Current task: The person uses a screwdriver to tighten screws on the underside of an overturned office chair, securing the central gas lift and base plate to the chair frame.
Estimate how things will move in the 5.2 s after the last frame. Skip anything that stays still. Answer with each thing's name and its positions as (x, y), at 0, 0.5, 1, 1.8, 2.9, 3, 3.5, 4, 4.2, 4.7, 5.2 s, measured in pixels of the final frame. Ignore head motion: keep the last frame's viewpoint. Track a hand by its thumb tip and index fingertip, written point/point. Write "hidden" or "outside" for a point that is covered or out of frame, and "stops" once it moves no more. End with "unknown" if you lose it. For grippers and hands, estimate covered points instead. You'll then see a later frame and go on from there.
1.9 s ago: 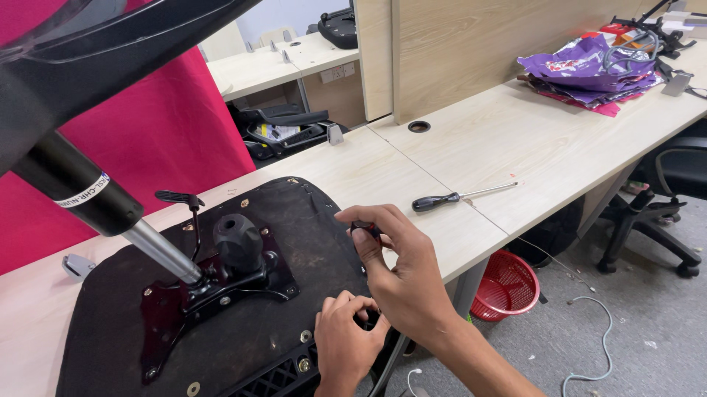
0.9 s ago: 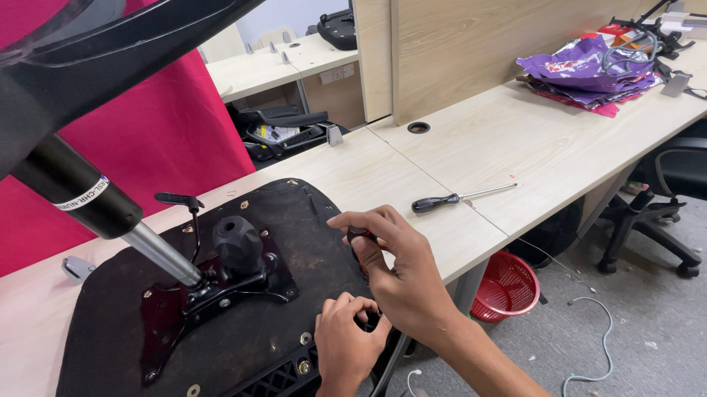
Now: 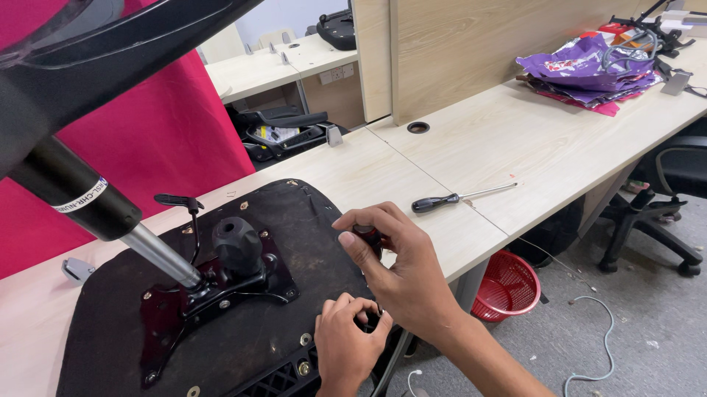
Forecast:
left hand: (390, 319)/(376, 316) (392, 317)/(377, 316) (393, 317)/(377, 315) (393, 318)/(376, 316) (394, 321)/(376, 314) (394, 322)/(376, 315) (391, 318)/(376, 314) (376, 305)/(367, 300) (271, 244)/(298, 241) outside outside
right hand: (341, 240)/(338, 230) (349, 234)/(341, 231) (352, 230)/(337, 223) (350, 241)/(346, 221) (364, 235)/(352, 220) (365, 234)/(353, 218) (345, 243)/(349, 232) (354, 236)/(342, 231) (348, 238)/(339, 232) (357, 228)/(347, 223) (367, 213)/(370, 218)

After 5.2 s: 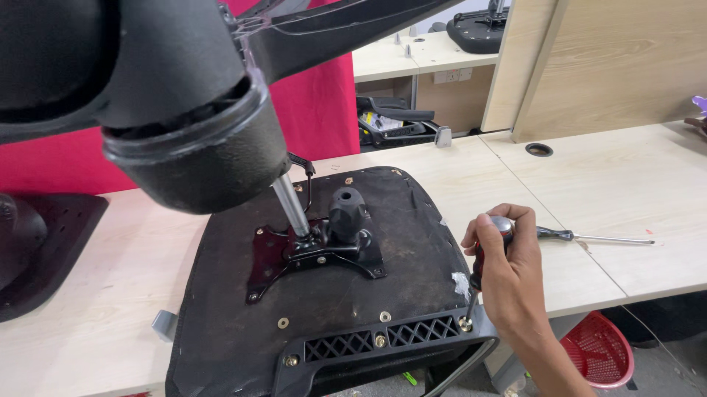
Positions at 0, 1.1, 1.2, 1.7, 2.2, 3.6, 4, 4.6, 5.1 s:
left hand: (25, 109)/(107, 145) (478, 321)/(494, 385) (435, 315)/(439, 356) (461, 325)/(447, 310) (462, 325)/(445, 315) (461, 323)/(447, 313) (462, 324)/(446, 312) (465, 325)/(442, 318) (461, 325)/(450, 314)
right hand: (486, 216)/(484, 222) (472, 231)/(472, 214) (470, 234)/(469, 213) (462, 233)/(465, 217) (461, 234)/(465, 212) (469, 246)/(462, 214) (474, 246)/(470, 213) (478, 244)/(463, 214) (477, 241)/(468, 218)

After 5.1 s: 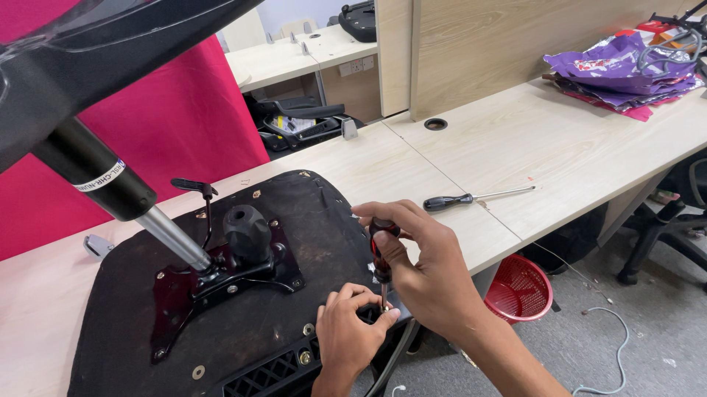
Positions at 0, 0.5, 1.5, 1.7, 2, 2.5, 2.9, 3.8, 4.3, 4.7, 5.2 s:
right hand: (369, 238)/(357, 216) (369, 239)/(352, 213) (362, 242)/(353, 216) (367, 237)/(358, 213) (361, 241)/(354, 219) (360, 247)/(358, 219) (366, 246)/(374, 211) (366, 260)/(364, 229) (368, 250)/(363, 220) (364, 247)/(363, 217) (368, 243)/(369, 218)

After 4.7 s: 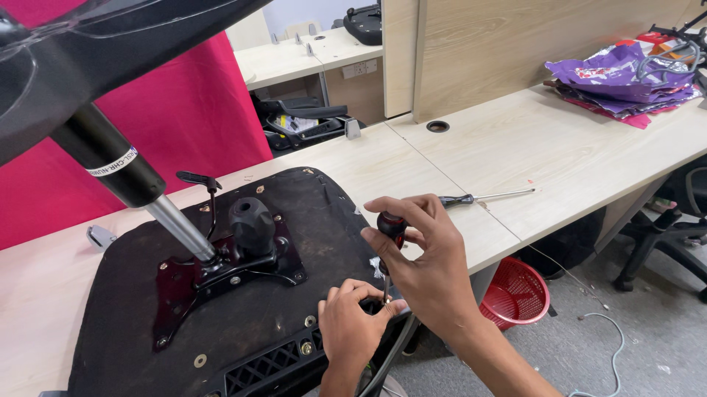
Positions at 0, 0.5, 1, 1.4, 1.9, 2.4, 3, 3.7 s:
red and black screwdriver: (390, 240) (393, 242) (387, 235) (375, 236) (372, 235) (379, 238) (379, 232) (385, 229)
right hand: (367, 236)/(367, 207) (371, 233)/(373, 208) (365, 230)/(369, 203) (366, 233)/(363, 198) (358, 239)/(355, 203) (348, 239)/(359, 204) (353, 236)/(365, 200) (366, 233)/(369, 194)

